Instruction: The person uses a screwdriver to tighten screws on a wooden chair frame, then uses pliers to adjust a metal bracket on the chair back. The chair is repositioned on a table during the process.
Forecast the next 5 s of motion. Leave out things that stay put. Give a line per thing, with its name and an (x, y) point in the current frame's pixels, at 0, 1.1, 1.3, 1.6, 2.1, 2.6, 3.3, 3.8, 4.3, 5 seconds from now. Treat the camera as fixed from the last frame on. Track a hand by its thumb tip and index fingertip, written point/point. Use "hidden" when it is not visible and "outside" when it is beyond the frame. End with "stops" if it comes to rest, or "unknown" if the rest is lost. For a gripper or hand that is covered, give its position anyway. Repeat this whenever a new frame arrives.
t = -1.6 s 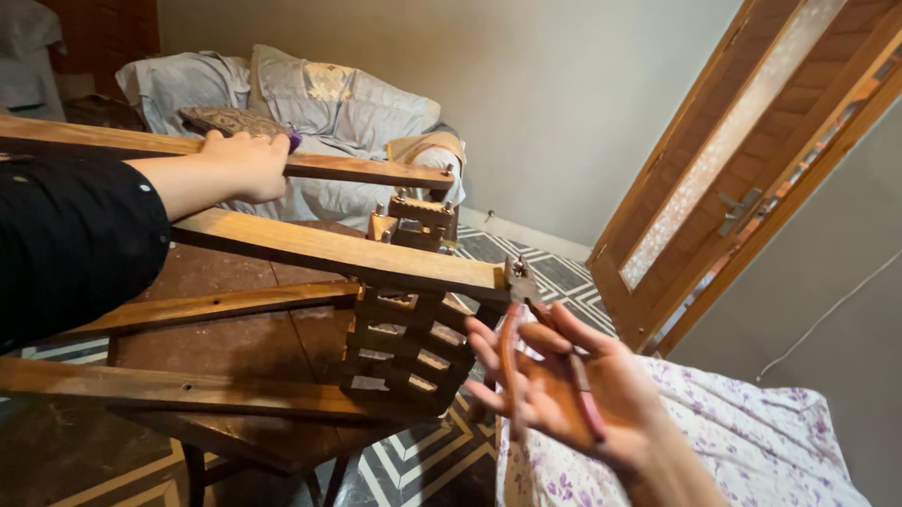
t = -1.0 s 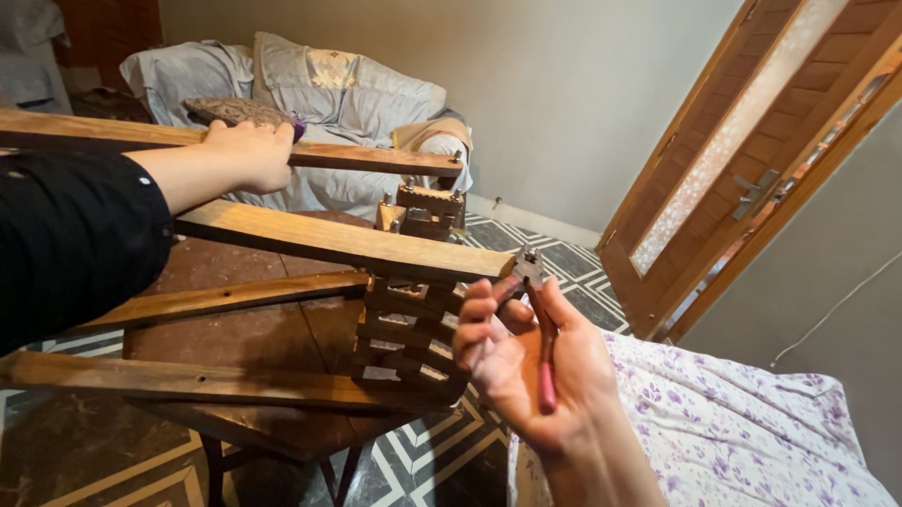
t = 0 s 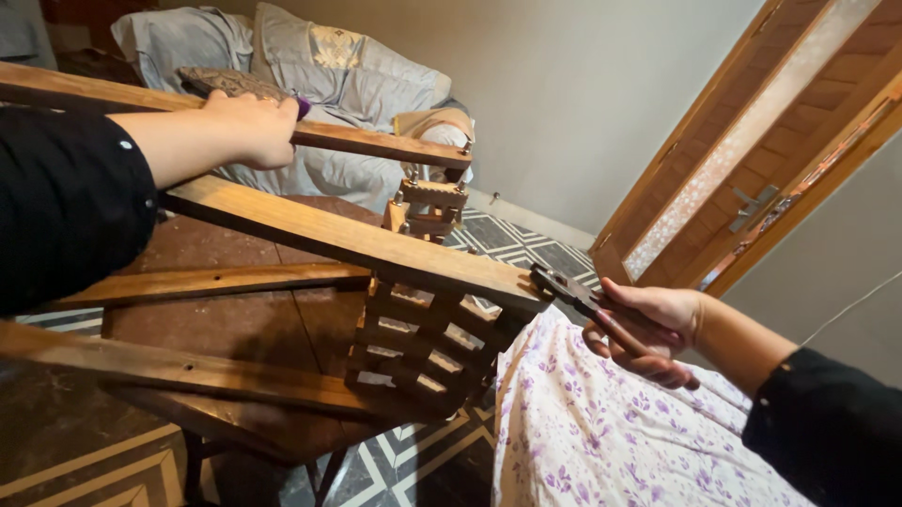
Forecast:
red-handled pliers: (599, 315) (548, 347) (543, 344) (544, 346) (546, 346) (548, 342) (585, 350) (586, 346) (523, 319) (582, 342)
right hand: (608, 274)/(609, 350) (553, 313)/(494, 305) (550, 313)/(490, 305) (553, 317)/(494, 309) (558, 320)/(495, 314) (558, 321)/(493, 316) (597, 334)/(566, 367) (597, 328)/(559, 361) (537, 284)/(478, 280) (589, 319)/(552, 335)

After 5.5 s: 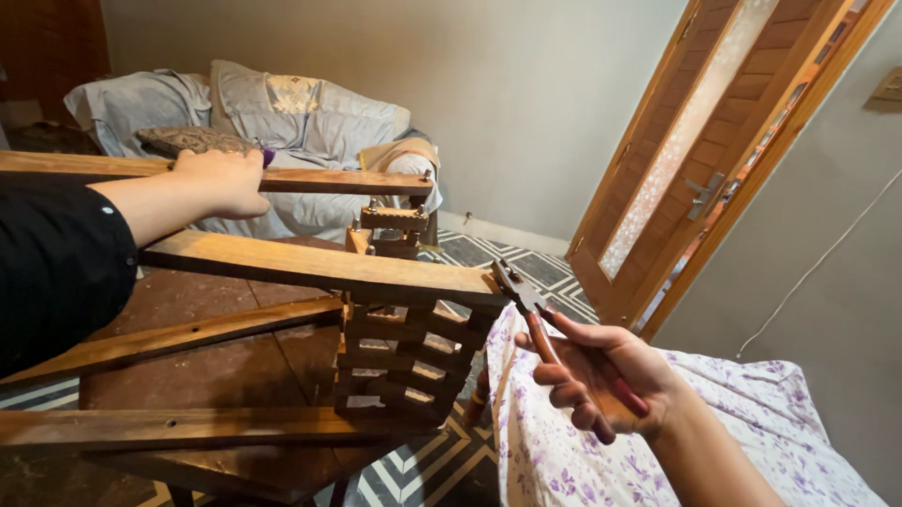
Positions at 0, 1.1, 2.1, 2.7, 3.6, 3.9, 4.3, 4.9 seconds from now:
red-handled pliers: (552, 338) (492, 323) (492, 341) (527, 336) (456, 327) (522, 341) (515, 351) (457, 341)
right hand: (562, 312)/(522, 337) (505, 297)/(451, 293) (508, 309)/(450, 300) (535, 306)/(493, 325) (483, 282)/(427, 282) (525, 311)/(487, 342) (520, 312)/(455, 319) (463, 303)/(412, 305)

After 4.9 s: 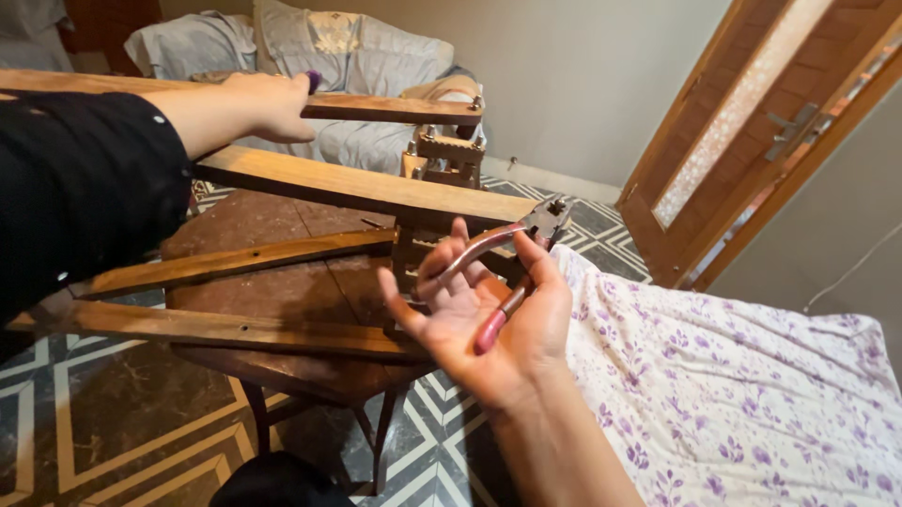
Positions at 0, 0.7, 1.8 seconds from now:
red-handled pliers: (507, 263) (578, 286) (595, 284)
right hand: (515, 223)/(461, 223) (590, 260)/(516, 290) (610, 253)/(594, 324)

